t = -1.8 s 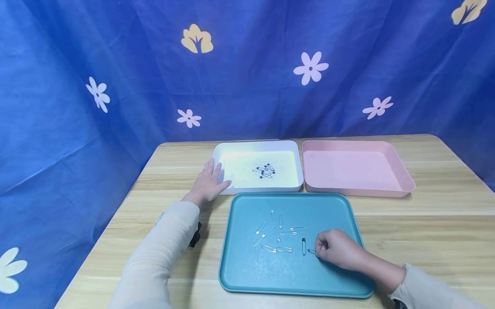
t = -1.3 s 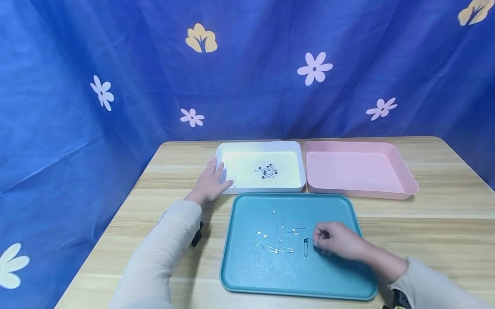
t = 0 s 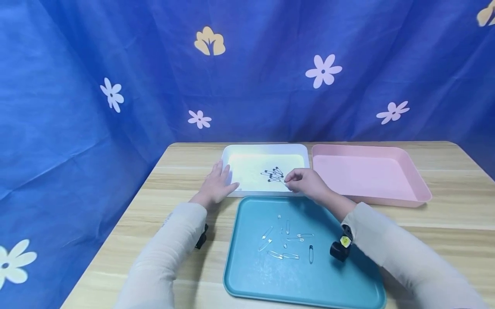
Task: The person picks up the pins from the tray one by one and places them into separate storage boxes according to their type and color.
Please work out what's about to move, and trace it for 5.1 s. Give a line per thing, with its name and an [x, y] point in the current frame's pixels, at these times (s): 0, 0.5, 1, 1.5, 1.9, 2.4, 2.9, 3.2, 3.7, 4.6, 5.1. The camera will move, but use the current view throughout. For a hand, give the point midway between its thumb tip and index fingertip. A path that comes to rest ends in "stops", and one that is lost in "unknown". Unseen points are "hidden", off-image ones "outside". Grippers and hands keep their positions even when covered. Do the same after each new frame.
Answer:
black safety pin: [282, 182] [276, 169] [271, 163] [269, 166] stops
right hand: [273, 184] [267, 171] [263, 166] [261, 166] [261, 166] [262, 166] [268, 176] [277, 184] [283, 203] [295, 240] [296, 251]

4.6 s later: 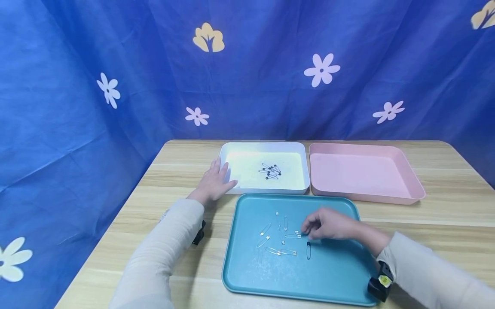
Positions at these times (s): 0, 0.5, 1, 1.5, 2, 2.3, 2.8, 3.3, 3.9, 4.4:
black safety pin: [309, 251] [309, 251] [310, 253] [312, 254] [311, 256] [304, 241] [294, 213] [284, 189] [274, 172] [266, 171]
right hand: [293, 238] [294, 248] [296, 253] [300, 256] [301, 254] [295, 242] [285, 214] [276, 190] [265, 173] [258, 172]

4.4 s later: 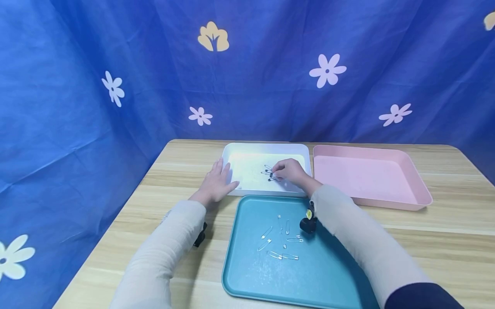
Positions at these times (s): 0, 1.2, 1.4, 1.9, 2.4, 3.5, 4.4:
right hand: [261, 174] [257, 174] [257, 174] [263, 173] [281, 170] [319, 176] [371, 182]

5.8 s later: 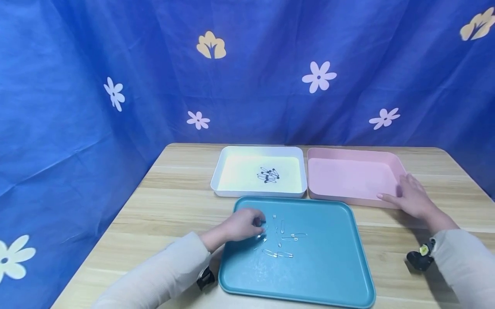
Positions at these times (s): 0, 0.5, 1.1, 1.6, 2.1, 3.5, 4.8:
silver safety pin: [262, 231] [264, 230] [266, 231] [264, 225] [282, 203] [334, 174] [349, 182]
left hand: [252, 227] [249, 232] [246, 232] [248, 224] [267, 205] [323, 179] [329, 185]

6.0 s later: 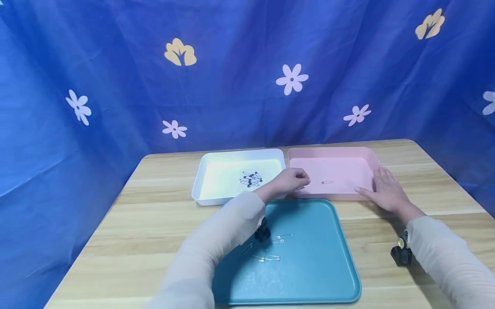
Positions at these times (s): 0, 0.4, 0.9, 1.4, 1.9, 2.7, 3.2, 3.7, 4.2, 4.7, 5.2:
silver safety pin: [260, 225] [260, 225] [260, 225] [260, 225] [260, 225] [261, 225] [263, 224] [266, 213] [283, 200] [301, 188] [315, 177]
left hand: [298, 182] [278, 190] [257, 206] [246, 219] [247, 222] [246, 224] [244, 223] [248, 213] [266, 202] [286, 188] [300, 178]

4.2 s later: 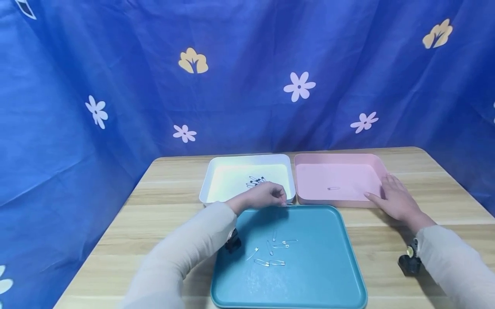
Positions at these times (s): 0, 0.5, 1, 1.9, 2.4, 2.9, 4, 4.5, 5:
silver safety pin: [289, 204] [307, 192] [321, 182] [332, 182] [330, 184] stops
left hand: [272, 205] [292, 192] [306, 182] [317, 182] [316, 185] [313, 184] [306, 187] [293, 196] [279, 209]

